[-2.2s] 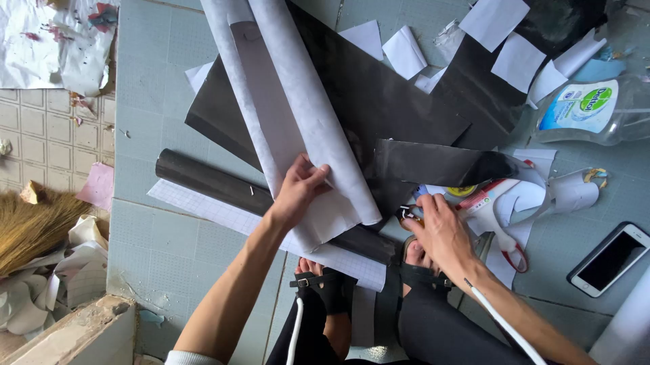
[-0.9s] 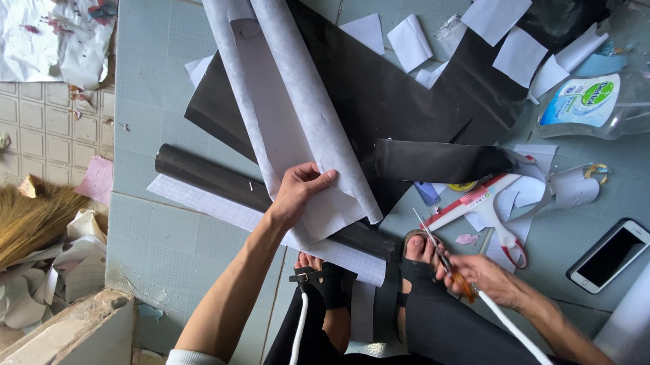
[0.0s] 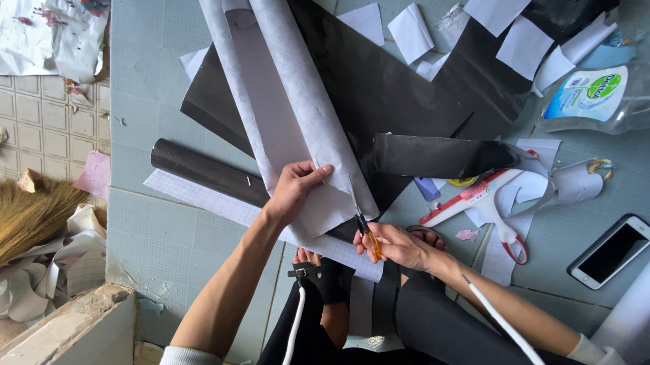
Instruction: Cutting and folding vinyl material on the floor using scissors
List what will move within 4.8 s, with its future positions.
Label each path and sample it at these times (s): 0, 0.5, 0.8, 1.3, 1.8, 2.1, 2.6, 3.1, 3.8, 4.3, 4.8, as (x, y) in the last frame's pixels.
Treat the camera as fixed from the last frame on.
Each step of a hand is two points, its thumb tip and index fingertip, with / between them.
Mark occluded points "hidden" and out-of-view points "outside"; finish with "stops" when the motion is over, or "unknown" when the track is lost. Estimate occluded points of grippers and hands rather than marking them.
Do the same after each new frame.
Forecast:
grey-white vinyl roll: (287, 109) (286, 110) (287, 111) (287, 113) (286, 114) (286, 114) (286, 114) (288, 114) (314, 104) (319, 99) (324, 102)
orange-handled scissors: (365, 225) (362, 222) (364, 223) (364, 222) (365, 221) (364, 221) (364, 221) (366, 221) (429, 172) (415, 101) (409, 107)
left hand: (332, 166)/(324, 180) (332, 166)/(325, 179) (332, 166)/(325, 179) (331, 165)/(324, 180) (330, 165)/(323, 180) (332, 163)/(324, 178) (331, 166)/(323, 181) (332, 167)/(324, 181) (347, 172)/(385, 124) (373, 194)/(373, 142) (379, 208)/(401, 175)
right hand: (363, 237)/(362, 246) (361, 235)/(360, 243) (361, 235)/(360, 245) (361, 233)/(360, 246) (362, 233)/(362, 246) (362, 234)/(363, 246) (363, 235)/(368, 246) (362, 237)/(368, 248) (385, 186)/(407, 160) (395, 126)/(413, 119) (400, 130)/(415, 129)

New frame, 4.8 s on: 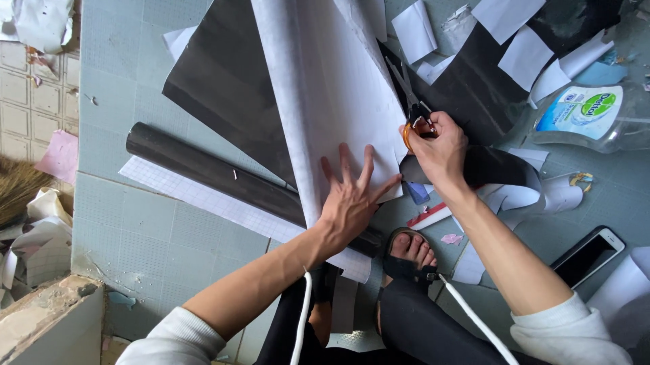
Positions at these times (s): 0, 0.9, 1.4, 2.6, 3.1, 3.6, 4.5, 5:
grey-white vinyl roll: (327, 93) (333, 102) (332, 101) (336, 106) stops
orange-handled scissors: (414, 106) (432, 239) (423, 241) (418, 234) (412, 235) stops
left hand: (374, 206)/(400, 175) (395, 154)/(422, 126) (406, 155)/(413, 111) (408, 119)/(406, 119) (408, 118)/(408, 119) (407, 118)/(404, 119) (407, 119)/(407, 117) (405, 113)/(404, 112)
right hand: (404, 129)/(418, 129) (422, 250)/(427, 257) (420, 262)/(421, 265) (410, 244)/(416, 261) (403, 242)/(416, 263) (408, 246)/(414, 261) (404, 248)/(404, 260) (404, 249)/(405, 257)

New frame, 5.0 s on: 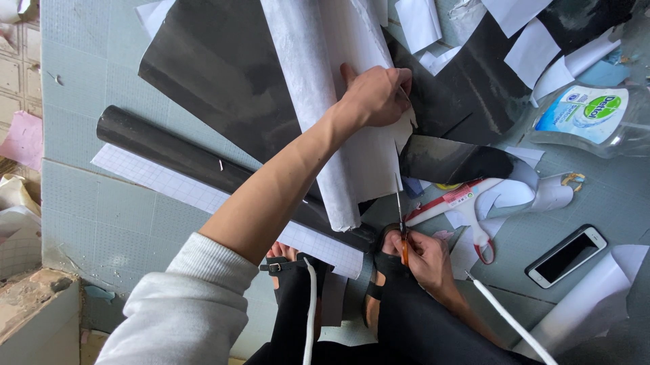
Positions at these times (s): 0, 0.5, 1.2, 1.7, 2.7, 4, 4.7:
grey-white vinyl roll: (331, 93) (323, 93) (322, 91) (320, 93) (316, 97) (322, 101) (328, 105)
orange-handled scissors: (402, 225) (403, 228) (403, 221) (402, 221) (404, 220) (408, 216) (413, 211)
left hand: (399, 102)/(398, 101) (385, 116)/(395, 64) (377, 193)/(376, 181) (378, 193)/(377, 192) (373, 197)/(373, 200) (380, 203)/(377, 208) (385, 209)/(384, 208)
right hand: (395, 243)/(395, 251) (394, 244)/(392, 249) (396, 232)/(401, 252) (395, 231)/(398, 250) (399, 231)/(405, 256) (397, 226)/(407, 251) (405, 222)/(411, 246)

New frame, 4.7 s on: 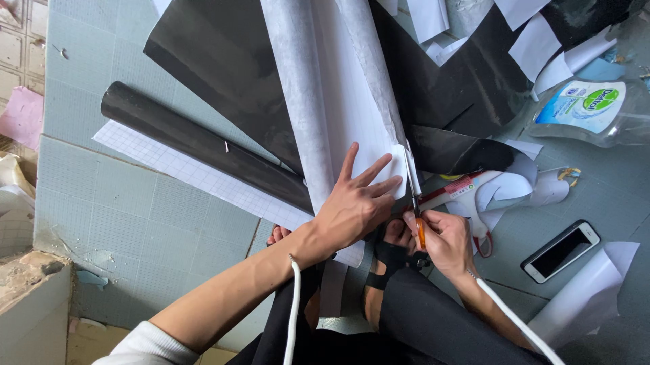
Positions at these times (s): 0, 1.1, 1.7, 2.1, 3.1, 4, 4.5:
grey-white vinyl roll: (337, 96) (339, 105) (339, 106) (341, 106) (338, 110) (373, 99) (352, 85)
orange-handled scissors: (416, 206) (422, 206) (422, 203) (424, 200) (427, 192) (428, 174) (408, 172)
left hand: (389, 202)/(389, 201) (400, 207)/(401, 211) (393, 212)/(399, 213) (391, 213)/(405, 213) (393, 223)/(397, 219) (398, 58)/(388, 50) (390, 76)/(401, 8)
right hand: (408, 217)/(413, 241) (419, 220)/(421, 243) (415, 215)/(421, 239) (419, 211)/(427, 236) (424, 204)/(430, 228) (416, 185)/(429, 207) (402, 187)/(412, 205)

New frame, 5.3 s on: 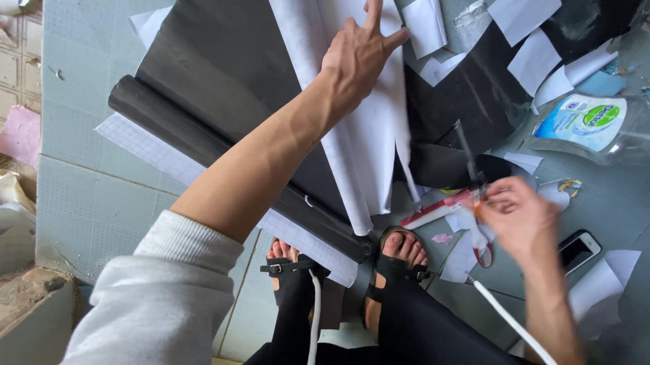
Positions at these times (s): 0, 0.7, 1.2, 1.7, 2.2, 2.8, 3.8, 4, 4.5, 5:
grey-white vinyl roll: (355, 101) (301, 56) (314, 101) (329, 96) (336, 89) (349, 86) (352, 77) (352, 77) (355, 74) (360, 77)
orange-handled scissors: (475, 177) (511, 138) stops
left hand: (353, 53)/(401, 26) (348, 20)/(357, 15) (284, 165)/(292, 154) (262, 158)/(274, 126) (284, 153)/(287, 115) (260, 140)/(276, 132) (241, 99)/(223, 104) (239, 99)/(222, 105) (259, 121)/(260, 111) (321, 110)/(298, 96)
right hand: (473, 207)/(489, 194) (382, 110)/(402, 70) (386, 145)/(372, 147) (410, 145)/(398, 140) (386, 130)/(375, 129) (411, 128)/(395, 126) (413, 113)/(416, 112) (412, 113)/(417, 112) (408, 114)/(418, 106) (374, 117)/(387, 98)

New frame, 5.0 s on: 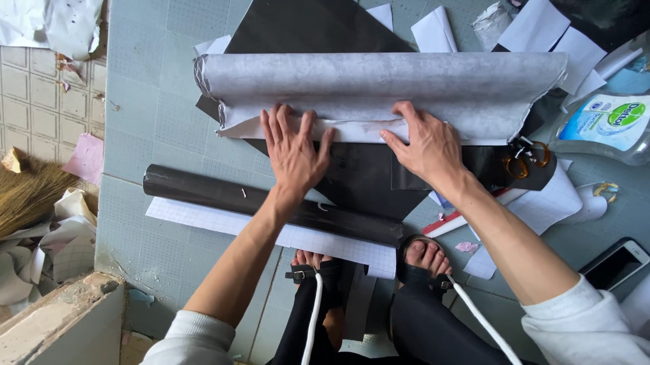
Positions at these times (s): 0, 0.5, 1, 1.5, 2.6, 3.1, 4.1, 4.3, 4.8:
grey-white vinyl roll: (371, 96) (374, 92) (371, 90) (370, 94) (372, 89) (375, 83) stops
left hand: (335, 129)/(313, 117) (330, 116)/(301, 106) (328, 117)/(299, 107) (319, 110)/(300, 108) (318, 107)/(294, 104) (316, 123)/(289, 101) (335, 128)/(313, 123) (324, 125)/(305, 121) (259, 114)/(245, 110)
right hand: (386, 133)/(399, 115) (390, 130)/(399, 131) (349, 134)/(372, 133) (376, 137)/(403, 141) (403, 143)/(437, 126) (402, 142)/(434, 126) (341, 130)/(374, 123) (357, 136)/(386, 142) (441, 147)/(465, 149)

